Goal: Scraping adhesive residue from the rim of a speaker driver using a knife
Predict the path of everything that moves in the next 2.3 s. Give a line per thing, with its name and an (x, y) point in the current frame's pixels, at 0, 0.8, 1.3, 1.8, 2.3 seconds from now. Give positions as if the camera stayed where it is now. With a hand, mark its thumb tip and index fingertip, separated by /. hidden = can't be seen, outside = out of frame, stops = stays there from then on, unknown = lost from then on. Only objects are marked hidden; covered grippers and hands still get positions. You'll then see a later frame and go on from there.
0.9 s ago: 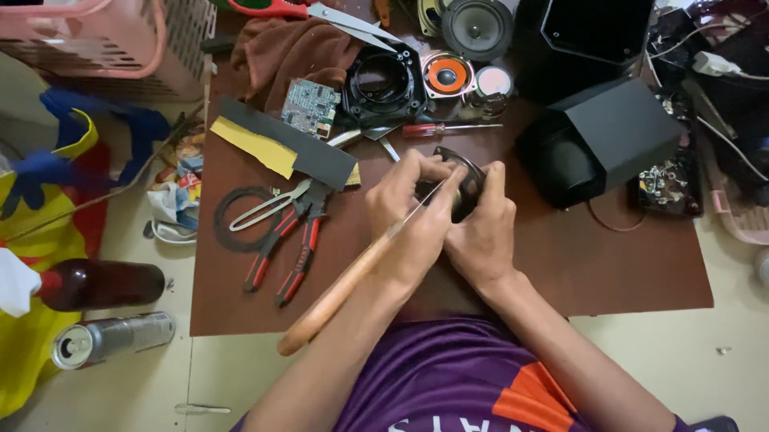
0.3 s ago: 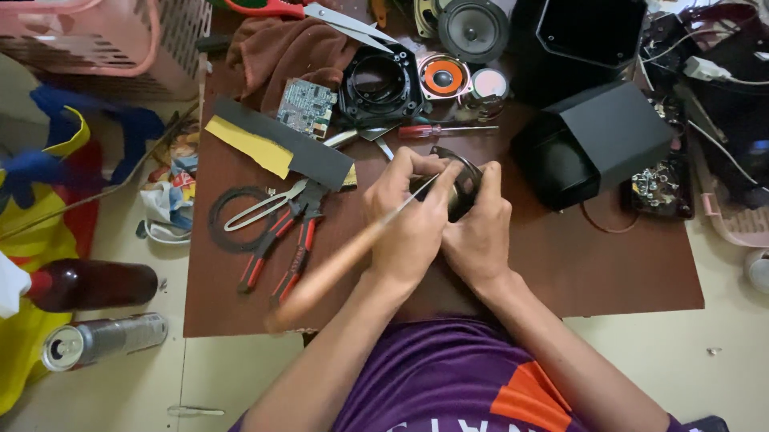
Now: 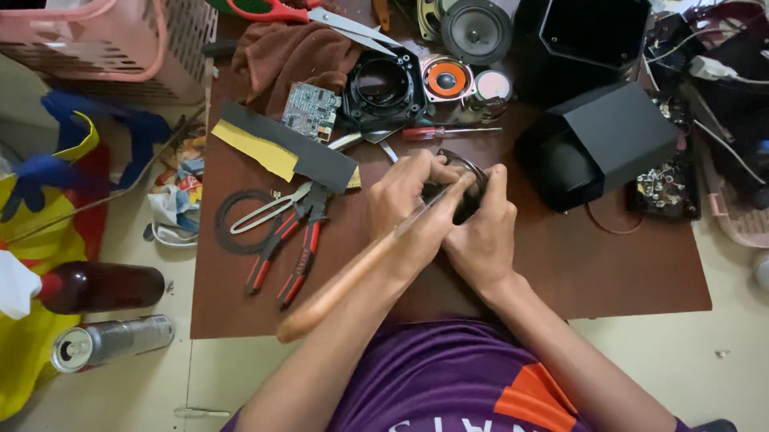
wooden-handled knife: (364, 262) (360, 250) (358, 242) (332, 178) (336, 192)
small black speaker driver: (460, 187) (460, 187) (457, 189) (454, 161) (453, 181)
left hand: (469, 176)/(454, 181) (457, 165)/(444, 173) (456, 165)/(443, 173) (442, 139)/(429, 137) (448, 159)/(436, 163)
right hand: (440, 199)/(470, 185) (434, 205)/(470, 186) (432, 206)/(471, 188) (423, 165)/(466, 138) (411, 190)/(454, 156)

